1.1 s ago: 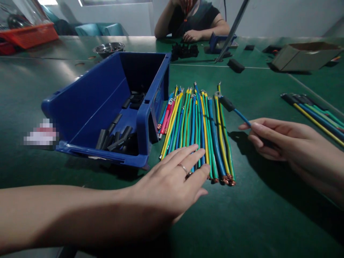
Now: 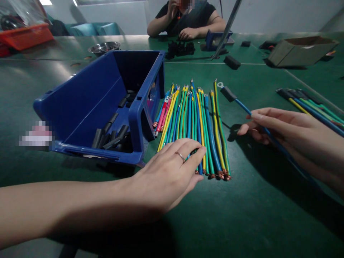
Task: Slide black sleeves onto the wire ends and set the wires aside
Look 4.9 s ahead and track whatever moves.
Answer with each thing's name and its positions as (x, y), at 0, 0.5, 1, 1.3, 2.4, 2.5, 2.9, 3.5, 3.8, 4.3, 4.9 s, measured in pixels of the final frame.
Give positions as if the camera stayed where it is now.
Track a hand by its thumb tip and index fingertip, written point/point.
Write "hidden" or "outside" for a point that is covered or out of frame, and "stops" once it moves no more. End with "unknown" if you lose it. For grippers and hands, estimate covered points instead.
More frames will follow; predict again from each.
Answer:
thin blue wire with black sleeve: (264, 130) (258, 121) (253, 116) (252, 118) (257, 119) (265, 115) (277, 132) (269, 122) (277, 116) (310, 109) (308, 112)
left hand: (202, 174)/(205, 155) (202, 175)/(202, 162) (200, 175)/(204, 164) (184, 178)/(206, 175) (187, 178)/(205, 175) stops
right hand: (247, 115)/(246, 123) (245, 117)/(248, 121) (249, 117)/(248, 119) (248, 116)/(250, 122) (251, 119)/(259, 123) (257, 119)/(265, 121) (263, 125)/(254, 111) (262, 127)/(252, 108) (274, 120)/(267, 106) (303, 111)/(304, 109) (303, 112)/(303, 111)

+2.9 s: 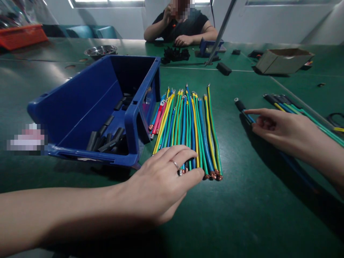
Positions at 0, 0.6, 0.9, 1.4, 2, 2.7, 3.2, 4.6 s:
thin blue wire with black sleeve: (263, 134) (256, 125) (263, 119) (292, 113) (290, 116) (287, 119) stops
left hand: (182, 180)/(198, 175) (182, 181)/(199, 176) (183, 180)/(198, 177) (183, 181)/(200, 176) (183, 181)/(200, 176) (188, 178)/(199, 164) (192, 187)/(209, 171) (190, 181)/(208, 170)
right hand: (252, 128)/(244, 115) (251, 129)/(242, 111) (262, 123)/(256, 110) (287, 115)/(288, 113) (286, 116)/(287, 115) (243, 120)/(239, 113) (214, 174)/(199, 139) (213, 171)/(200, 145)

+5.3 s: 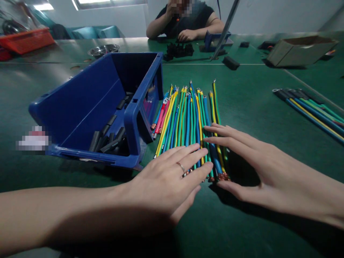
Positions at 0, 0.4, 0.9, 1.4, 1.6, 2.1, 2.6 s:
thick blue wire with ring terminal: (210, 133) (215, 129) (210, 131) (209, 133) (210, 133) (230, 126) (272, 78)
right hand: (217, 179)/(205, 143) (218, 178)/(211, 154) (211, 175)/(208, 143) (213, 179)/(202, 150) (213, 175)/(202, 151) (235, 136)/(229, 132) (250, 122)/(256, 103)

